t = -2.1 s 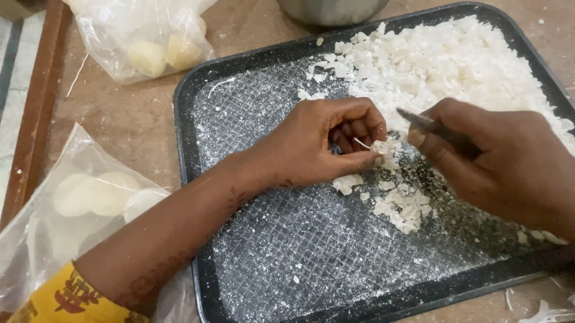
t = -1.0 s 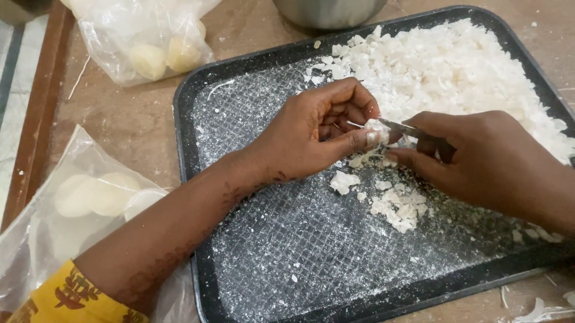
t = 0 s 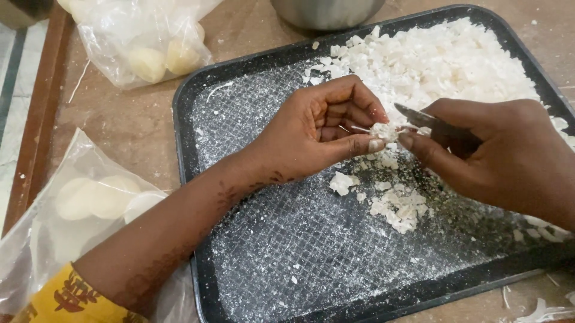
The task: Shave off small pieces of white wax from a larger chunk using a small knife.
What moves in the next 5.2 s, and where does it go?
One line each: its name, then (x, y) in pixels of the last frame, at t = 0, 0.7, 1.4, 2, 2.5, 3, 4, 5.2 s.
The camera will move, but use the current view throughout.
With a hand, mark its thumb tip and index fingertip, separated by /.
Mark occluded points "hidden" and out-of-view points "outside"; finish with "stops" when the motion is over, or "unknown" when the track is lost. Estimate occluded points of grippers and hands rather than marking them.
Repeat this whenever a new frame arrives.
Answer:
small metal knife: (431, 123) (440, 108) (436, 105) (429, 116) (418, 145) (414, 166) (400, 168) (424, 157)
white wax chunk with wick: (385, 133) (361, 131) (374, 108) (372, 139) (378, 150) (379, 155) (374, 160) (374, 157)
left hand: (376, 148)/(379, 119) (356, 135)/(365, 128) (373, 122)/(379, 78) (370, 152)/(370, 133) (366, 154)/(373, 139) (374, 162)/(371, 147) (372, 164)/(364, 158) (362, 156)/(368, 150)
right hand: (410, 153)/(432, 152) (462, 127)/(433, 87) (458, 137)/(434, 91) (446, 152)/(425, 104) (443, 178)/(406, 129) (435, 192)/(402, 154) (416, 197)/(383, 156) (446, 184)/(413, 145)

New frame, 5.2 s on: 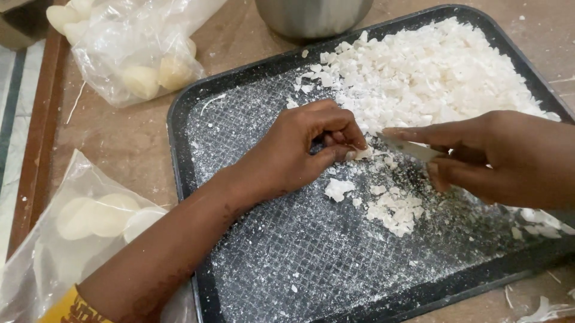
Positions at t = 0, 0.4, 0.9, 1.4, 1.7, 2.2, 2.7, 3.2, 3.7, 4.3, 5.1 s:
small metal knife: (415, 150) (402, 132) (398, 140) (390, 153) (389, 155) (387, 159) (376, 149) (384, 145) (392, 134) (397, 145) (391, 151)
white wax chunk with wick: (363, 153) (362, 150) (356, 141) (371, 148) (375, 147) (371, 148) (363, 148) (370, 151) (373, 151) (380, 145) (380, 148)
left hand: (351, 153)/(356, 147) (350, 152)/(359, 145) (355, 144)/(355, 140) (365, 156)/(364, 150) (367, 155)/(369, 153) (363, 157)/(364, 148) (361, 151)/(357, 152) (354, 157)/(363, 149) (355, 160)/(368, 149) (373, 152)/(381, 142) (374, 154)/(373, 148)
right hand: (437, 176)/(404, 138) (432, 153)/(401, 123) (428, 163)/(397, 137) (438, 173)/(392, 151) (461, 175)/(394, 152) (462, 191)/(386, 154) (449, 165)/(379, 140) (413, 164)/(387, 139) (424, 160)/(381, 122) (426, 164)/(392, 139) (446, 181)/(400, 154)

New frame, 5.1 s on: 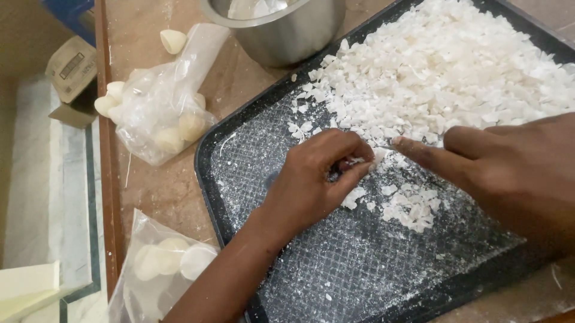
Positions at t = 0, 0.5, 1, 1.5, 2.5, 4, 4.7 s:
small metal knife: (400, 149) (398, 146) (390, 182) (404, 130) (387, 170) (426, 183) (403, 169)
white wax chunk with wick: (376, 158) (374, 153) (371, 163) (346, 139) (331, 122) (384, 166) (381, 165)
left hand: (371, 166)/(370, 159) (372, 168)/(380, 147) (361, 167)/(373, 159) (349, 146)/(355, 128) (334, 133)/(331, 119) (382, 184)/(373, 175) (387, 179)/(370, 170)
right hand: (468, 171)/(410, 150) (459, 165)/(403, 142) (436, 198)/(387, 180) (453, 146)/(413, 126) (405, 193)/(407, 178) (441, 216)/(399, 185) (439, 190)/(390, 165)

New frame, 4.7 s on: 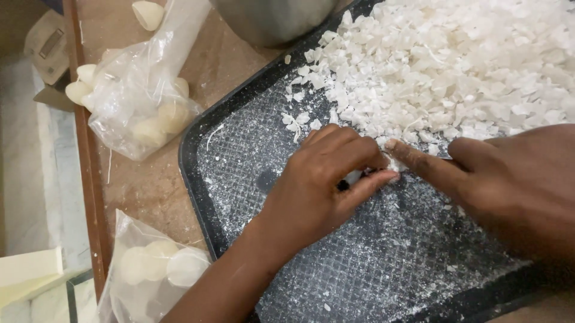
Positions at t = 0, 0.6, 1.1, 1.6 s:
small metal knife: (415, 161) (419, 146) (414, 150) (406, 150)
left hand: (398, 183)/(377, 171) (380, 177)/(385, 167) (381, 172)/(384, 161) (384, 175)/(388, 157)
right hand: (455, 186)/(400, 156) (448, 167)/(433, 145) (428, 166)/(416, 144) (441, 177)/(431, 154)

